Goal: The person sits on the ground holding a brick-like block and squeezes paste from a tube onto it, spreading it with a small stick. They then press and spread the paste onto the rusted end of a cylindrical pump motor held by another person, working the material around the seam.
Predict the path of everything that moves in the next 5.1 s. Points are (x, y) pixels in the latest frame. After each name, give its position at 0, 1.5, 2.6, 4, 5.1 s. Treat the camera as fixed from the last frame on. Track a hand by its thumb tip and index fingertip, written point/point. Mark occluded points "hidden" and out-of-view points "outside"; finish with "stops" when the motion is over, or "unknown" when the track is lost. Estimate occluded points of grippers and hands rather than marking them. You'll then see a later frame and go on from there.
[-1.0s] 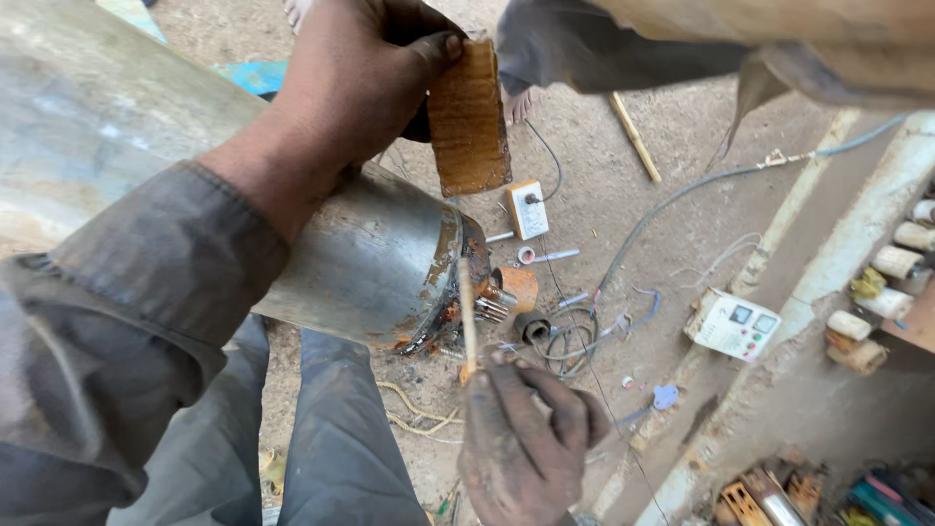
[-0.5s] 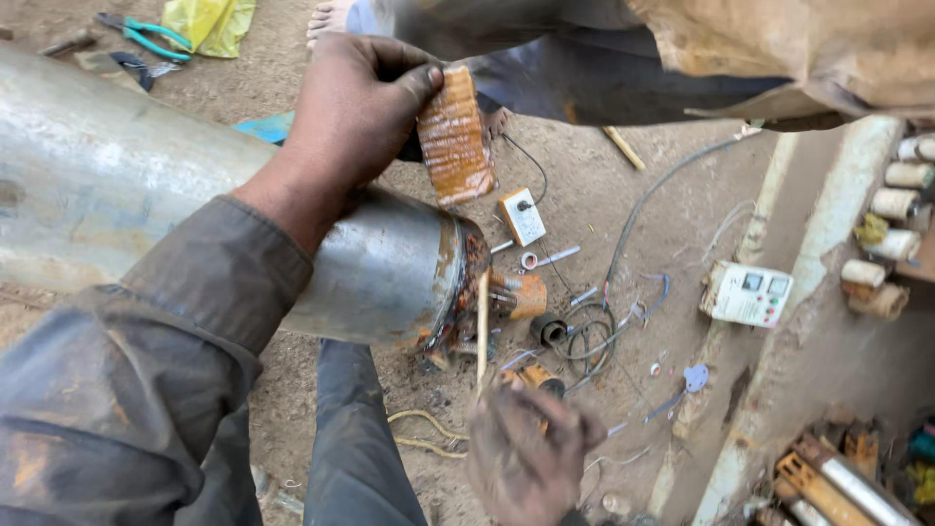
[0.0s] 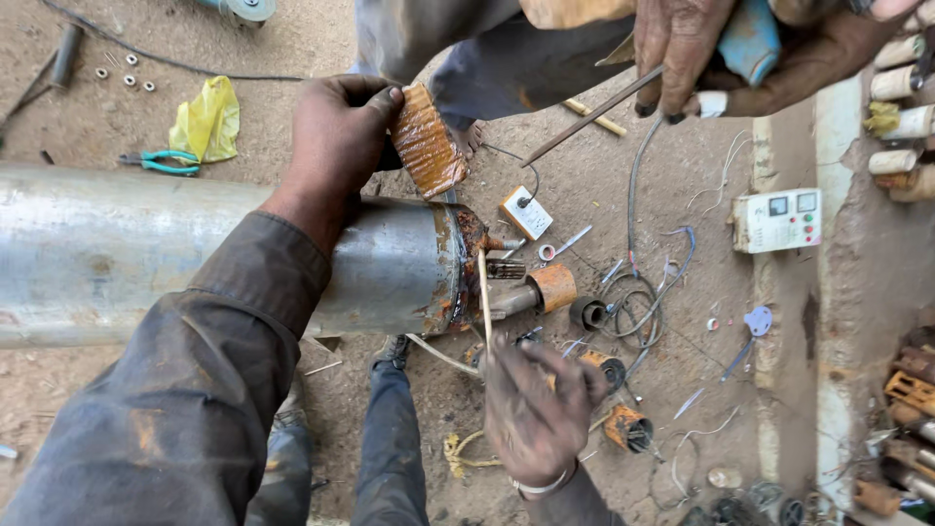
brown paste-coated rectangular piece: (427, 140) (407, 128) (382, 108) (351, 94) hidden
thin wooden stick: (486, 314) (413, 323) (380, 325) (368, 309) (390, 302)
left hand: (398, 87)/(404, 96) (397, 81)/(407, 84) (381, 62)/(388, 68) (333, 103)/(349, 107) (215, 197)/(214, 233)
right hand: (482, 355)/(485, 352) (417, 361)/(421, 346) (395, 357)/(394, 342) (367, 341)/(361, 325) (377, 335)/(360, 313)

